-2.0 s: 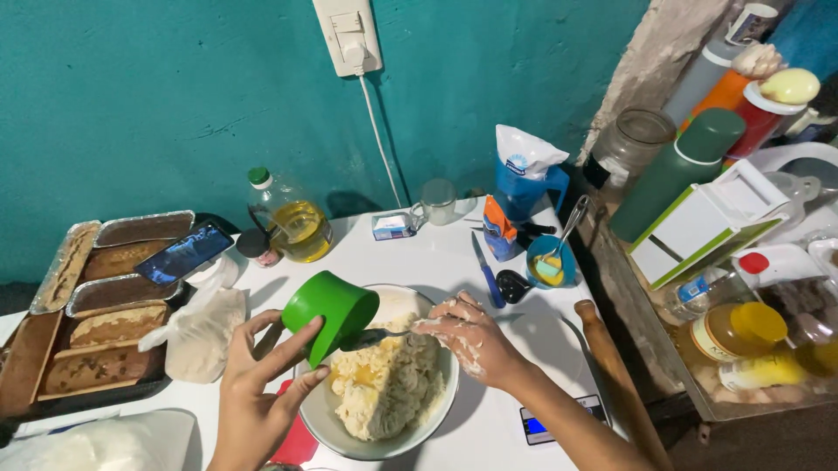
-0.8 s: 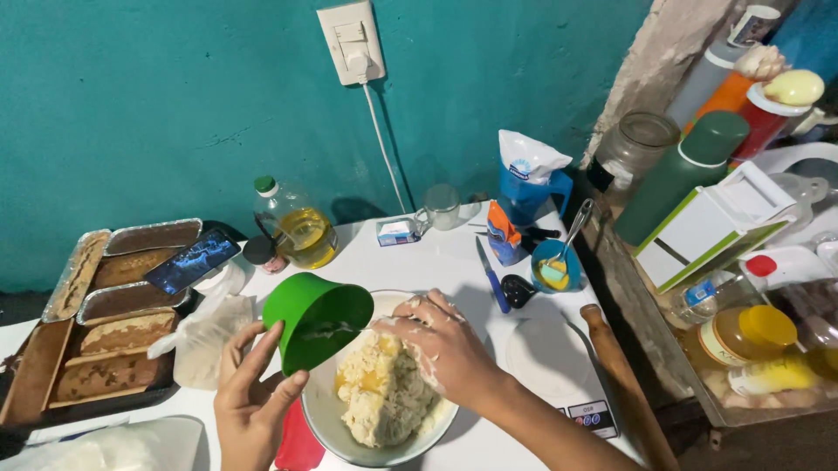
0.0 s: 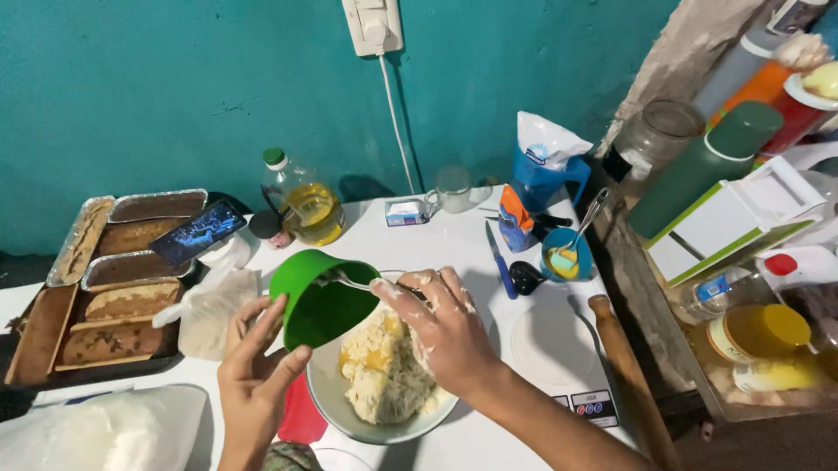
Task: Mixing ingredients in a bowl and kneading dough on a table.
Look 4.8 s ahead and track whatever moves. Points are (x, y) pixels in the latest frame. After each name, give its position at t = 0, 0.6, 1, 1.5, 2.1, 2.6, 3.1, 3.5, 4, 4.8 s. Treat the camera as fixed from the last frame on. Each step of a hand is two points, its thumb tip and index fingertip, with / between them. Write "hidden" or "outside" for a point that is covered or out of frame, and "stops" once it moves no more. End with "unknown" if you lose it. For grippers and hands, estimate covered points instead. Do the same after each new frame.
green plastic cup: (323, 300) (314, 300) (317, 292) (329, 298) (346, 291) (343, 298) (337, 304) (341, 305) stops
metal spoon: (364, 285) (358, 307) (354, 297) (372, 284) (404, 296) (402, 280) (415, 297) (411, 314) (410, 316) (376, 324)
left hand: (310, 356)/(287, 305) (292, 348)/(268, 297) (311, 352)/(289, 302) (341, 348)/(321, 298) (343, 346)/(321, 295) (348, 358)/(338, 308) (344, 365)/(334, 316) (347, 365)/(336, 317) (347, 366)/(334, 315) (340, 348)/(309, 304)
right hand: (410, 326)/(374, 290) (410, 322)/(374, 300) (411, 315)/(368, 297) (416, 306)/(389, 286) (442, 297)/(430, 289) (460, 293)/(419, 280) (467, 300)/(435, 288) (467, 315)/(442, 300) (469, 320)/(434, 307) (435, 331)/(402, 311)

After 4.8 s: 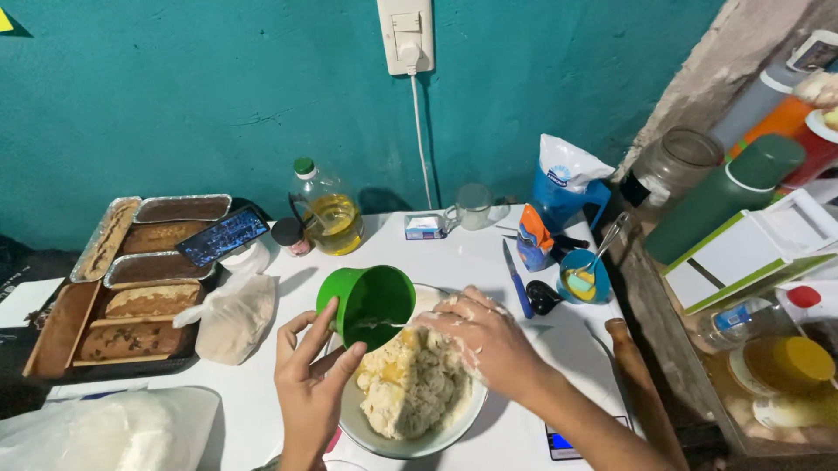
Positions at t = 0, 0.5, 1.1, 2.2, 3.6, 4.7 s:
green plastic cup: (367, 306) (364, 303) (368, 304) (360, 314) (302, 381) (436, 374)
metal spoon: (398, 326) (405, 311) (417, 295) (428, 331) (445, 350) (471, 353)
left hand: (362, 348)/(334, 302) (353, 351)/(335, 303) (365, 345)/(350, 294) (357, 375)/(348, 320) (309, 422)/(274, 395) (397, 378)/(408, 368)
right hand: (455, 336)/(424, 314) (458, 320)/(422, 299) (458, 311)/(428, 294) (476, 327)/(450, 317) (474, 365)/(467, 349) (487, 350)/(465, 304)

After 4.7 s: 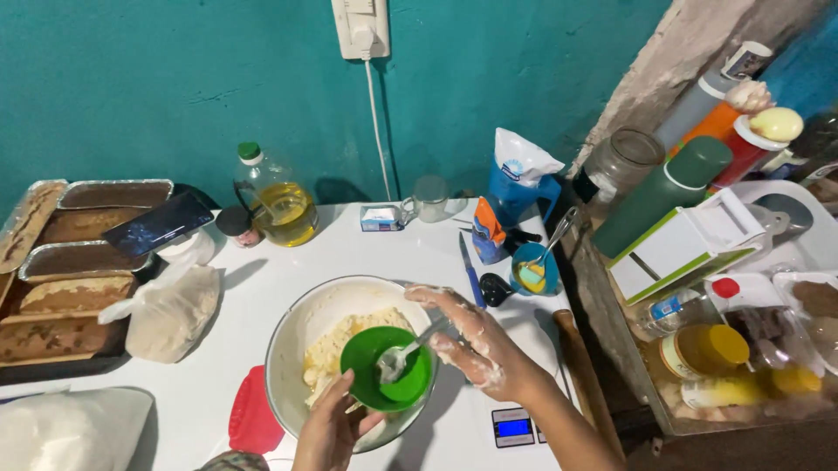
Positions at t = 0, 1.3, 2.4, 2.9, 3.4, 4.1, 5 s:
green plastic cup: (386, 369) (526, 378) (537, 357) stops
metal spoon: (411, 347) (512, 347) (530, 329) stops
white mixing bowl: (351, 362) (351, 362) (351, 362) (351, 362) (341, 363) (330, 355) (328, 361)
pale yellow dough: (343, 348) (343, 348) (343, 348) (343, 348) (362, 381) (348, 382) (356, 389)
red plastic dough scraper: (254, 412) (254, 412) (256, 408) (256, 406) (215, 415) stops
left hand: (347, 374)/(359, 363) (499, 349)/(506, 343) (260, 433)/(240, 404) (289, 435)/(246, 390) (314, 391)/(306, 371) (314, 338)/(317, 324) (304, 358)/(306, 339)
right hand: (427, 343)/(409, 297) (670, 332)/(623, 319) (435, 401)/(431, 396) (379, 399)/(381, 390) (355, 323)/(357, 322) (392, 429)/(384, 421) (411, 409)/(387, 400)

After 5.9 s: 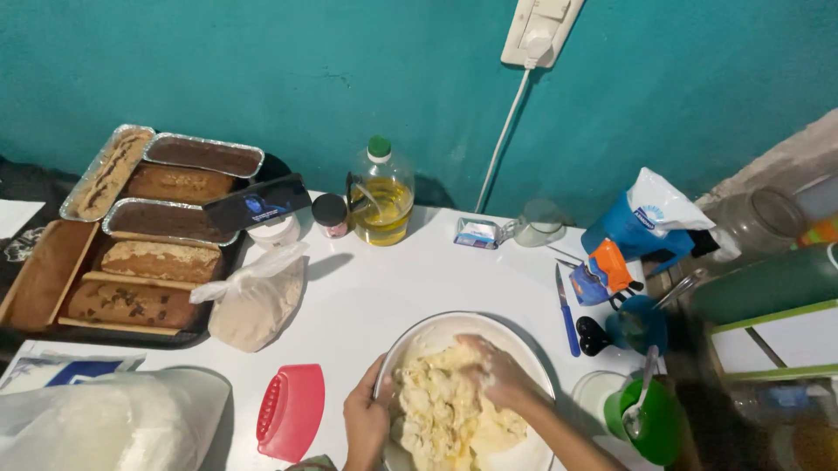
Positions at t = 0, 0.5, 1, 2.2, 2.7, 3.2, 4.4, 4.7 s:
pale yellow dough: (452, 412) (453, 418) (456, 415) (461, 408) (459, 393) (462, 390) (463, 419) (457, 408)
left hand: (388, 376)/(385, 357) (408, 342)/(414, 328) (412, 345)/(416, 323) (384, 372)/(381, 347) (380, 381)/(381, 361) (386, 383)/(385, 365) (398, 362)/(399, 349) (400, 357)/(400, 344)
right hand: (464, 372)/(460, 342) (442, 377)/(430, 369) (455, 465)/(424, 439) (478, 439)/(443, 403) (422, 405)/(403, 376) (412, 409)/(409, 396) outside/(449, 455) (456, 398)/(429, 390)

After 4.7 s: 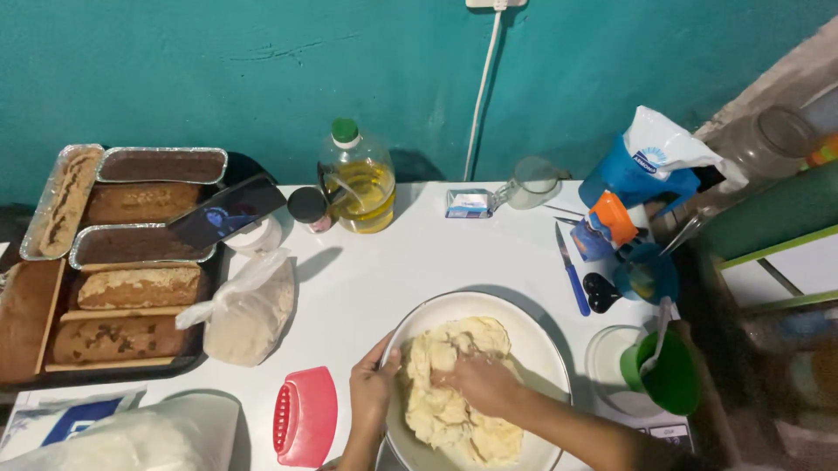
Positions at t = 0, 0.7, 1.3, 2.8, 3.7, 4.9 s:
white mixing bowl: (477, 387) (474, 387) (464, 389) (474, 385) (465, 381) (465, 371)
left hand: (397, 348)/(396, 335) (395, 348)/(395, 333) (382, 360)/(380, 346) (399, 340)/(397, 327) (403, 327)/(407, 313) (388, 350)/(382, 329)
right hand: (458, 381)/(431, 376) (483, 403)/(457, 397) (490, 445)/(451, 404) (461, 378)/(437, 366) (456, 446)/(424, 421) (406, 373)/(415, 357)

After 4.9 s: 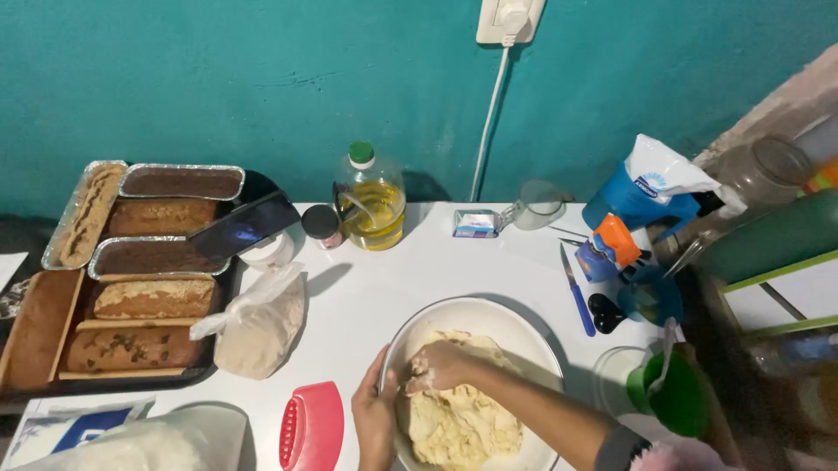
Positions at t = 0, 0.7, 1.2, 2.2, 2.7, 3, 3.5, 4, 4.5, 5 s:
white mixing bowl: (471, 391) (481, 399) (472, 394) (471, 392) (470, 391) (490, 397) (471, 395) (476, 403) (475, 414) (481, 410)
left hand: (394, 370)/(388, 348) (415, 347)/(414, 327) (394, 368)/(391, 353) (394, 362)/(394, 346) (394, 346)/(394, 330) (409, 353)/(408, 337) (397, 351)/(399, 336) (400, 357)/(404, 343) (387, 427)/(378, 411) (389, 407)/(392, 383)
right hand: (411, 393)/(420, 377) (476, 422)/(465, 393) (464, 377)/(452, 346) (495, 366)/(492, 336) (457, 467)/(445, 461) (483, 442)/(439, 392) (472, 432)/(453, 393) (472, 411)/(445, 377) (509, 432)/(458, 407) (454, 356)/(449, 353)

